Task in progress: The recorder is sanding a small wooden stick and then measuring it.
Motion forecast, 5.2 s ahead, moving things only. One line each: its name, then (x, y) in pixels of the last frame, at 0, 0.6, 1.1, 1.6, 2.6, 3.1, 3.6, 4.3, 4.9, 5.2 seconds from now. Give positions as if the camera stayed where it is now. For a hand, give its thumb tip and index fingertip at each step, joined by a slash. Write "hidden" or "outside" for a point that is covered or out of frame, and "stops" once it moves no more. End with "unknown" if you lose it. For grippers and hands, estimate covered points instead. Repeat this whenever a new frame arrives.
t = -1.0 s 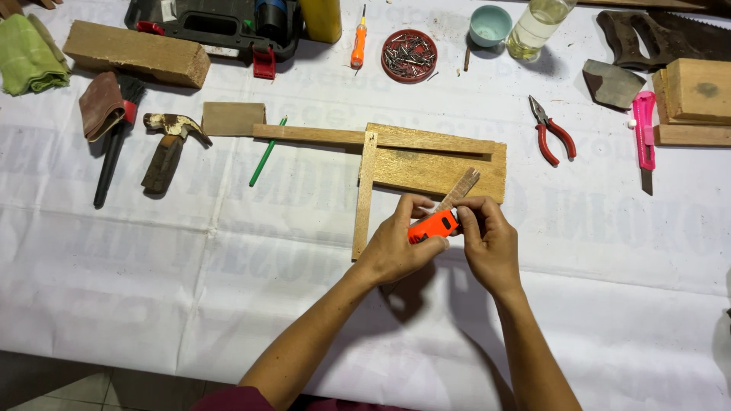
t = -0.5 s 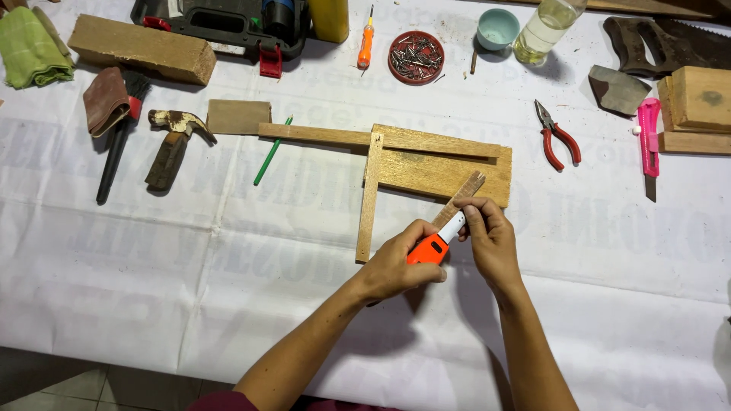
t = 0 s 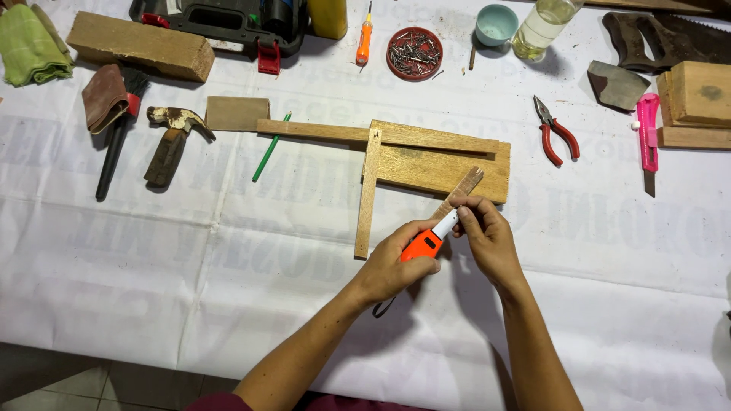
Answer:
orange tape measure: (421, 247) (421, 255) (417, 251) (417, 252) (416, 254) (413, 266) (386, 269) (361, 258) (359, 259) (347, 258)
short dark wooden stick: (441, 213) (441, 213) (458, 225) (477, 224) (486, 222) (495, 211) stops
left hand: (435, 267)/(439, 229) (427, 276)/(445, 228) (428, 270)/(440, 222) (425, 274)/(443, 225) (421, 277)/(442, 228) (422, 286)/(445, 253) (392, 279)/(413, 251) (377, 239)/(373, 229) (363, 229)/(360, 232) (360, 252)/(356, 238)
right hand: (461, 210)/(452, 205) (466, 202)/(470, 194) (459, 208)/(481, 176) (474, 210)/(498, 174) (482, 207)/(501, 179) (476, 245)/(471, 232) (494, 274)/(488, 265) (501, 270)/(495, 265) (511, 260)/(500, 268) (496, 272)/(488, 269)

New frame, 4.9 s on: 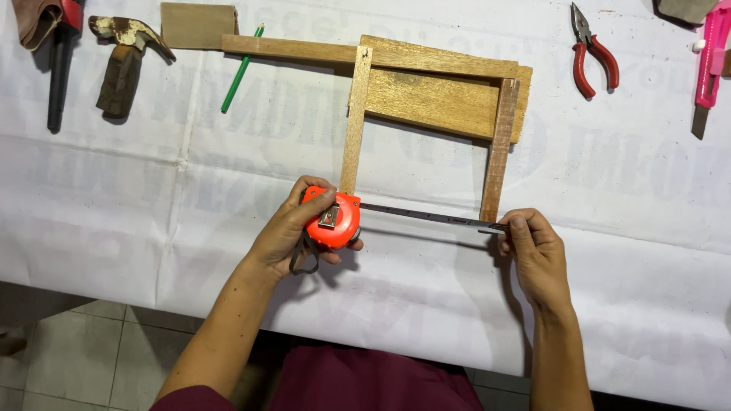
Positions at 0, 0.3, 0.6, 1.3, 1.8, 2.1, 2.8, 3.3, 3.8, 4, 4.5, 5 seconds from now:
orange tape measure: (331, 218) (319, 216) (311, 214) (315, 215) (316, 216) (321, 218) (328, 218) (329, 216) (329, 218) (327, 216) (360, 209) (435, 208)
left hand: (329, 188)/(332, 186) (326, 216)/(329, 192) (317, 203)/(310, 180) (318, 192)/(313, 189) (318, 194)/(319, 193) (323, 196)/(320, 195) (335, 199)/(325, 199) (337, 199)/(328, 197) (335, 199)/(326, 198) (333, 197)/(324, 197) (366, 191)/(356, 189) (448, 195)/(441, 182)
right hand: (515, 218)/(501, 225) (494, 231)/(487, 225) (499, 227)/(496, 220) (507, 234)/(507, 227) (508, 235)/(508, 229) (509, 236)/(509, 229) (512, 235)/(513, 229) (509, 233)/(511, 227) (511, 232)/(512, 225) (513, 229)/(514, 223) (499, 218)/(499, 208) (469, 200)/(465, 189)

